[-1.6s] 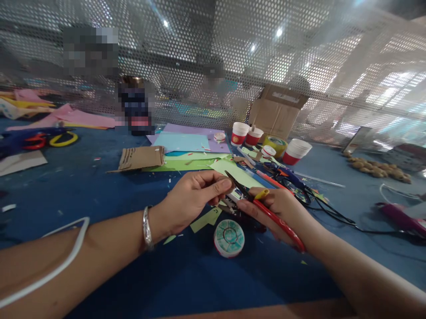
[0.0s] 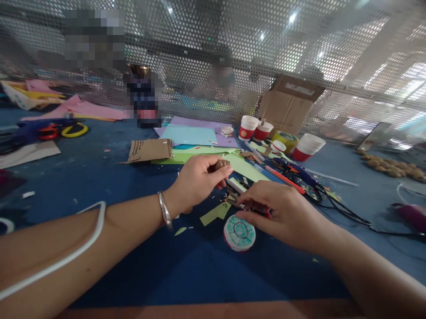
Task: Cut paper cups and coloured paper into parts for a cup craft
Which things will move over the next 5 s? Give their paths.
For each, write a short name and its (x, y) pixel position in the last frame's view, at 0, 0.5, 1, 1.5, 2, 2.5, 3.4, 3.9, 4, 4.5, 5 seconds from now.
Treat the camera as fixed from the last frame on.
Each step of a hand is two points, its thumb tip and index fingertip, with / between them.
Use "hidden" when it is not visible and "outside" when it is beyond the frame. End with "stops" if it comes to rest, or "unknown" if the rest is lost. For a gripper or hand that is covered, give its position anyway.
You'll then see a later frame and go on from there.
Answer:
teal patterned cup base: (240, 231) (242, 224) (258, 196) (260, 196) (243, 226) stops
small white and red cup piece: hidden hidden (246, 197) (244, 196) (231, 169) (238, 178) (242, 189) (242, 187) (244, 188) (239, 188) (230, 188)
small brown cardboard disc: (222, 165) hidden hidden hidden (227, 180) (236, 194) (245, 188) (245, 189) (247, 191) (245, 194) (234, 189)
left hand: (236, 168)/(231, 176) (240, 173)/(237, 172) (260, 191)/(245, 207) (252, 185)/(249, 192) (230, 157)/(235, 168) (237, 163)/(246, 177) (241, 190)/(256, 177) (240, 189)/(256, 177) (243, 191)/(257, 181) (255, 200)/(254, 182) (242, 188)/(243, 184)
right hand: (241, 215)/(240, 208) (247, 240)/(236, 210) (262, 212)/(254, 181) (267, 213)/(264, 180) (246, 237)/(240, 207) (244, 204)/(237, 193) (258, 198)/(251, 186) (257, 199)/(249, 190) (257, 200)/(249, 191) (254, 202)/(247, 195) (256, 199)/(246, 187)

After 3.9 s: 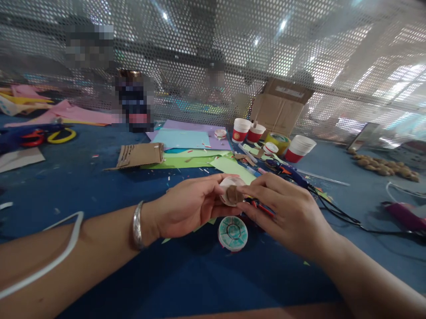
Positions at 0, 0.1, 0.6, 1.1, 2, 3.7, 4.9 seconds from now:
small white and red cup piece: (230, 191) (232, 193) (227, 193) (219, 193) (216, 200) (217, 201) (215, 199)
small brown cardboard disc: (234, 194) (235, 196) (233, 199) (224, 194) (219, 196) (218, 195) (215, 194)
left hand: (229, 194)/(244, 182) (231, 196)/(245, 185) (242, 205)/(243, 186) (231, 193)/(233, 188) (225, 200)/(226, 186) (226, 200)/(225, 193) (220, 198)/(223, 193)
right hand: (245, 204)/(237, 195) (245, 205)/(238, 196) (242, 207)/(235, 200) (243, 204)/(234, 192) (245, 195)/(240, 188) (247, 196)/(241, 198) (275, 149)/(273, 151)

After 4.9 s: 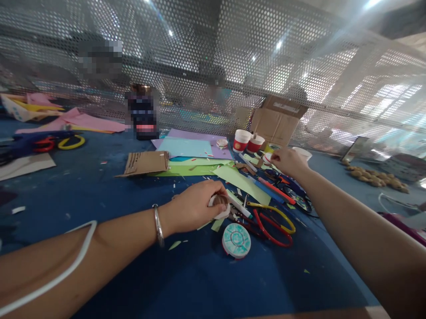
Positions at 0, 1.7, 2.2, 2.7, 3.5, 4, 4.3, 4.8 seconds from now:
small white and red cup piece: (220, 206) (220, 207) (219, 208) (224, 201) (228, 202) (232, 203) (230, 201) (218, 181)
small brown cardboard disc: (220, 202) (220, 201) (221, 203) (224, 196) (227, 202) (231, 203) (229, 201) (220, 181)
left hand: (225, 206)/(227, 201) (223, 208)/(225, 202) (224, 207)/(228, 199) (237, 200)/(232, 193) (234, 203)/(236, 192) (239, 203)/(238, 185) (235, 200)/(233, 190) (220, 180)/(219, 170)

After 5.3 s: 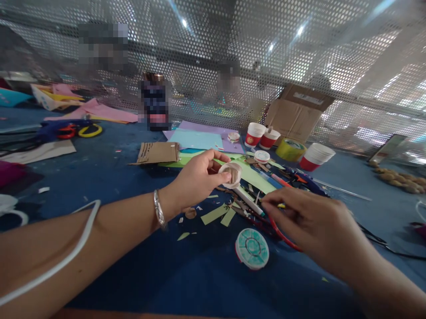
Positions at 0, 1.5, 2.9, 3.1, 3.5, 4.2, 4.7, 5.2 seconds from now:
small white and red cup piece: (230, 175) (224, 167) (225, 182) (227, 183) (229, 185) (229, 180) (229, 183) (218, 181)
small brown cardboard disc: (232, 175) (226, 167) (228, 181) (229, 183) (231, 182) (234, 181) (232, 180) (230, 177)
thin wooden stick: hidden (242, 208) (229, 174) (230, 175) (235, 173) (227, 168) (226, 170) (228, 180)
left hand: (232, 174)/(230, 163) (229, 165)/(223, 155) (237, 181)/(231, 171) (237, 182)/(232, 173) (236, 172)/(234, 172) (232, 178)/(234, 170) (235, 180)/(235, 172) (228, 186)/(234, 172)
right hand: (269, 208)/(264, 209) (253, 210)/(250, 211) (237, 188)/(235, 183) (238, 190)/(235, 183) (245, 178)/(243, 182) (237, 183)/(236, 178) (239, 189)/(240, 184) (237, 185)/(238, 187)

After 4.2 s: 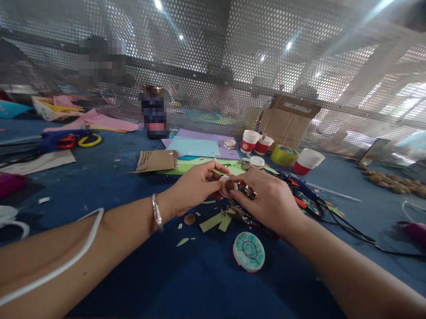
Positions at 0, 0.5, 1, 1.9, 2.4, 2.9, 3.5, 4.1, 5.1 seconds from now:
small white and red cup piece: (226, 185) (226, 188) (215, 187) (216, 194) stops
small brown cardboard disc: (231, 186) (229, 186) (227, 182) (224, 177) (227, 176) (232, 179) (231, 177) (234, 184) (233, 185)
thin wooden stick: (224, 175) (223, 176) (225, 186) (214, 174) (218, 171) hidden hidden hidden hidden
dark blue hot glue gun: (303, 188) (303, 188) (303, 188) (306, 187) (330, 160) (353, 145) (309, 165) hidden (277, 188)
left hand: (229, 184)/(231, 176) (231, 185)/(232, 178) (225, 191)/(230, 178) (227, 177)/(227, 175) (228, 176)/(225, 172) (232, 181)/(228, 177) (232, 180)/(230, 173) (237, 188)/(229, 181) (242, 187)/(229, 184)
right hand: (234, 188)/(233, 183) (235, 194)/(236, 189) (233, 190)/(235, 192) (298, 185)/(303, 191) (326, 164)/(330, 172) (352, 151)/(348, 154) (295, 182)/(300, 189) unknown

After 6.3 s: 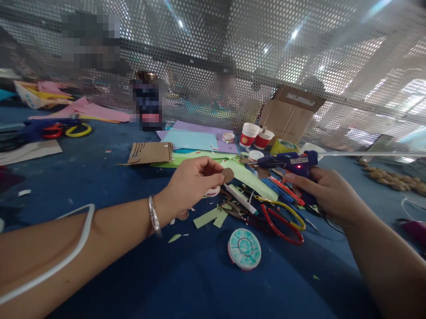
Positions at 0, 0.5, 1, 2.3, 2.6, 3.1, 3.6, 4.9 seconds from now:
small brown cardboard disc: (227, 175) (227, 168) (221, 165) (220, 165) (227, 175) (229, 181) (231, 184) hidden
dark blue hot glue gun: (290, 165) (303, 177) (303, 187) (303, 187) (303, 187) (303, 187) (303, 187) hidden
light green paper strip: (206, 217) (206, 217) (206, 217) (209, 226) (228, 192) (230, 190) (234, 190) (241, 190)
left hand: (229, 176)/(222, 174) (225, 170)/(222, 167) (219, 166)/(218, 162) (218, 165)/(221, 159) (226, 174)/(224, 165) (233, 183)/(232, 176) (233, 188)/(236, 184) (239, 205)/(236, 189)
right hand: (283, 177)/(292, 189) (301, 176)/(309, 190) (243, 202)/(244, 206) (226, 211)/(221, 213) (243, 184)/(245, 186) (245, 182)/(245, 183) (248, 181)/(248, 181) (252, 180)/(253, 181)

